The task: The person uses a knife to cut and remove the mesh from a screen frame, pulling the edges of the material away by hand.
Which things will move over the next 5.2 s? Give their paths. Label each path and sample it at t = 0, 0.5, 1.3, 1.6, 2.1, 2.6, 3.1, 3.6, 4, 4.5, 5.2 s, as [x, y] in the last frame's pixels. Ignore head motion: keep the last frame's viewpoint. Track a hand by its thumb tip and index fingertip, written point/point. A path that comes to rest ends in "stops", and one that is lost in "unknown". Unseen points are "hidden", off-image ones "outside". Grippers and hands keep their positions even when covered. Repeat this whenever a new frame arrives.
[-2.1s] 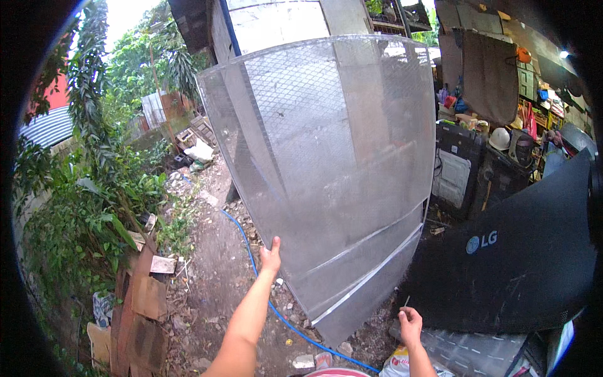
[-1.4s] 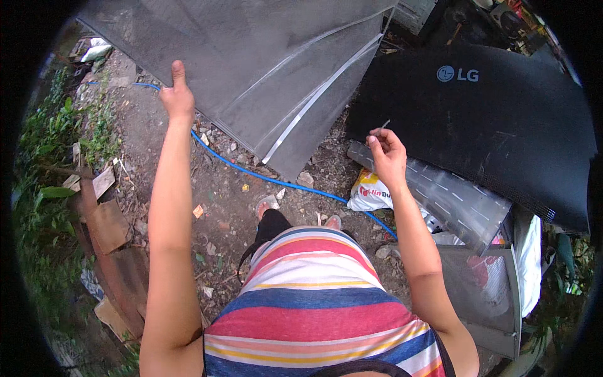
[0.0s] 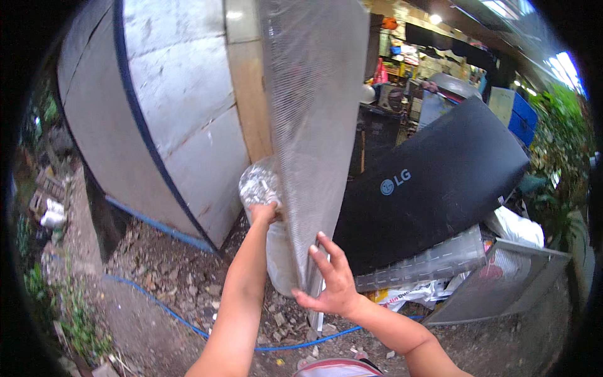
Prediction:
large metal-framed mesh screen: [316, 141] [303, 139] [347, 143] [344, 143] [307, 133] [295, 141] [298, 143] [298, 143] [296, 145] [294, 144] [290, 153]
knife with a worn wrapped handle: [245, 221] [246, 224] [458, 209] [496, 200] [541, 184] outside outside outside outside outside outside
left hand: [276, 202]/[265, 210] [232, 226]/[239, 221] [286, 256]/[244, 218] [317, 263]/[245, 230] outside outside outside outside outside outside outside
right hand: [297, 291]/[311, 248] [294, 289]/[306, 246] [316, 254]/[294, 194] [287, 216]/[260, 195] [323, 177]/[300, 150] outside outside outside outside outside [272, 10]/outside

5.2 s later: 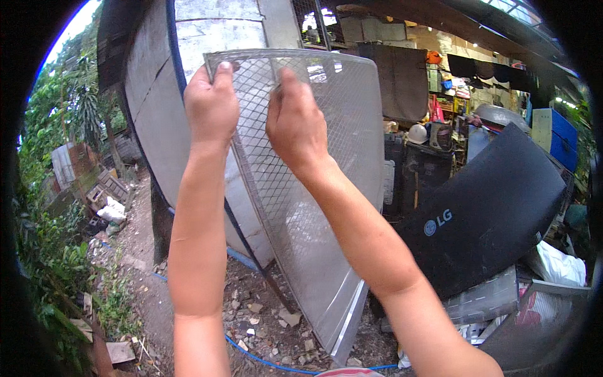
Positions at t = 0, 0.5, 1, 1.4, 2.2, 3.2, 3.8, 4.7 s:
large metal-framed mesh screen: [311, 188] [319, 188] [318, 189] [314, 190] [319, 195] [321, 193] [324, 190] [329, 199]
knife with a worn wrapped handle: [281, 90] [285, 73] [287, 63] [274, 36] [263, 89] [283, 67] [290, 56] [284, 92]
left hand: [223, 63]/[231, 65] [224, 70]/[227, 75] [225, 69]/[229, 76] [224, 71]/[227, 71] [209, 57]/[237, 63] [210, 57]/[239, 69] [214, 57]/[240, 68] [225, 45]/[258, 56]
right hand: [274, 95]/[283, 74] [280, 78]/[276, 61] [282, 71]/[275, 53] [279, 45]/[280, 38] [265, 103]/[271, 73] [279, 74]/[292, 73] [283, 67]/[298, 67] [273, 98]/[295, 93]

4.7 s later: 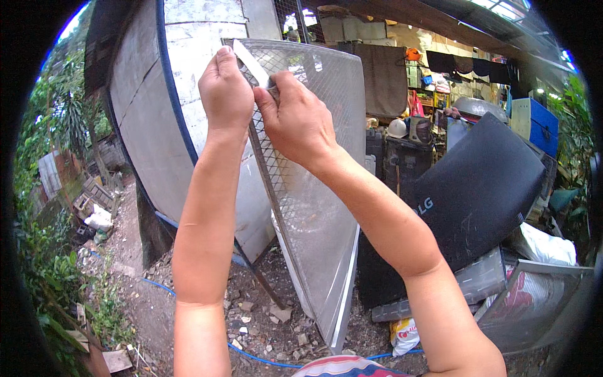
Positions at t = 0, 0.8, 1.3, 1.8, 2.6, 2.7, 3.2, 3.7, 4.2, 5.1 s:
knife with a worn wrapped handle: [269, 87] [287, 67] [282, 44] [280, 46] [295, 66] [304, 59] [306, 43] [298, 33] [296, 49] [299, 63]
left hand: [220, 47]/[247, 57] [220, 47]/[248, 54] [219, 52]/[237, 54] [223, 47]/[245, 62] [229, 40]/[258, 51] [226, 41]/[252, 48] [228, 46]/[252, 49] [219, 49]/[244, 55] [224, 43]/[256, 52] [229, 38]/[257, 46]
right hand: [260, 92]/[278, 88] [279, 73]/[290, 74] [276, 52]/[293, 62] [273, 59]/[291, 63] [293, 74]/[298, 78] [304, 68]/[307, 72] [303, 55]/[312, 59] [305, 35]/[319, 44] [294, 57]/[307, 59] [296, 64]/[306, 64]

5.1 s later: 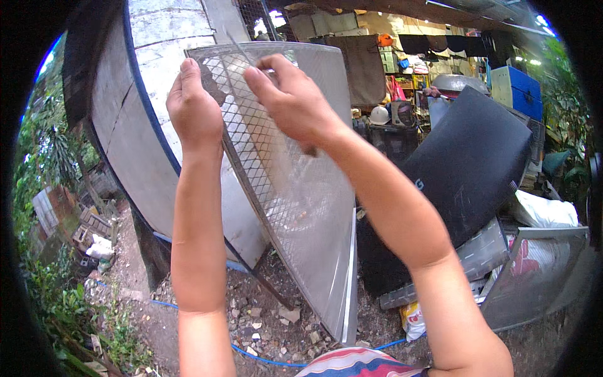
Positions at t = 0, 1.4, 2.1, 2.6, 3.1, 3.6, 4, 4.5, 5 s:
knife with a worn wrapped handle: [256, 67] [252, 47] [268, 63] [266, 67] [275, 53] [269, 30] [270, 70] [263, 80] [271, 63]
left hand: [186, 56]/[215, 58] [187, 57]/[219, 62] [198, 52]/[225, 51] [195, 56]/[220, 55] [198, 56]/[223, 54] [198, 55]/[227, 56] [200, 50]/[232, 53] [194, 51]/[222, 50] [197, 53]/[224, 49]
right hand: [250, 69]/[265, 66] [247, 56]/[276, 61] [249, 72]/[268, 76] [265, 69]/[282, 82] [271, 58]/[289, 78] [268, 36]/[306, 56] [258, 74]/[283, 82] [246, 84]/[271, 85] [268, 68]/[281, 84]

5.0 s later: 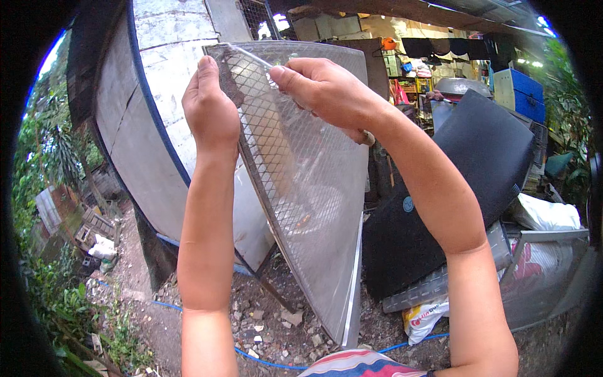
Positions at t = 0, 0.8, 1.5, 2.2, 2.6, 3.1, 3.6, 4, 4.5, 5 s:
large metal-framed mesh screen: [306, 177] [293, 179] [302, 176] [299, 175] [297, 170] [299, 178] [301, 176] [296, 177] [294, 179] [306, 177]
knife with a worn wrapped handle: [274, 69] [255, 48] [269, 67] [274, 57] [270, 45] [266, 86] [277, 76] [267, 63] [263, 62] [265, 32]
left hand: [201, 59]/[228, 55] [195, 63]/[225, 62] [200, 58]/[230, 59] [199, 62]/[229, 60] [200, 60]/[233, 61] [202, 59]/[233, 60] [198, 62]/[229, 61] [196, 67]/[222, 62] [192, 70]/[222, 66] [206, 64]/[231, 64]
right hand: [272, 74]/[284, 90] [253, 56]/[288, 68] [251, 77]/[272, 81] [265, 61]/[286, 75] [262, 51]/[292, 62] [251, 92]/[276, 91] [271, 80]/[284, 80] [261, 69]/[280, 78] [256, 69]/[275, 80] [269, 31]/[309, 48]

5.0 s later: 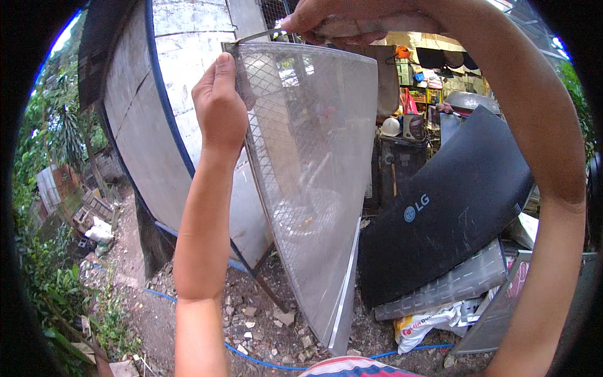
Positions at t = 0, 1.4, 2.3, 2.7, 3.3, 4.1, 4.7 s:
large metal-framed mesh screen: [313, 181] [297, 186] [296, 187] [298, 175] [304, 166] [312, 170] [299, 174]
knife with a worn wrapped handle: [290, 30] [261, 95] [267, 89] [300, 49] [294, 36] [270, 3] [277, 16]
left hand: [222, 56]/[247, 59] [199, 62]/[229, 66] [198, 62]/[223, 61] [201, 66]/[222, 67] [197, 59]/[224, 61] [210, 58]/[240, 67] [201, 60]/[225, 60]
right hand: [295, 29]/[333, 52] [252, 106]/[265, 100] [263, 94]/[271, 95] [294, 60]/[292, 47] [297, 42]/[288, 30] outside/[283, 1] [270, 32]/[272, 21]

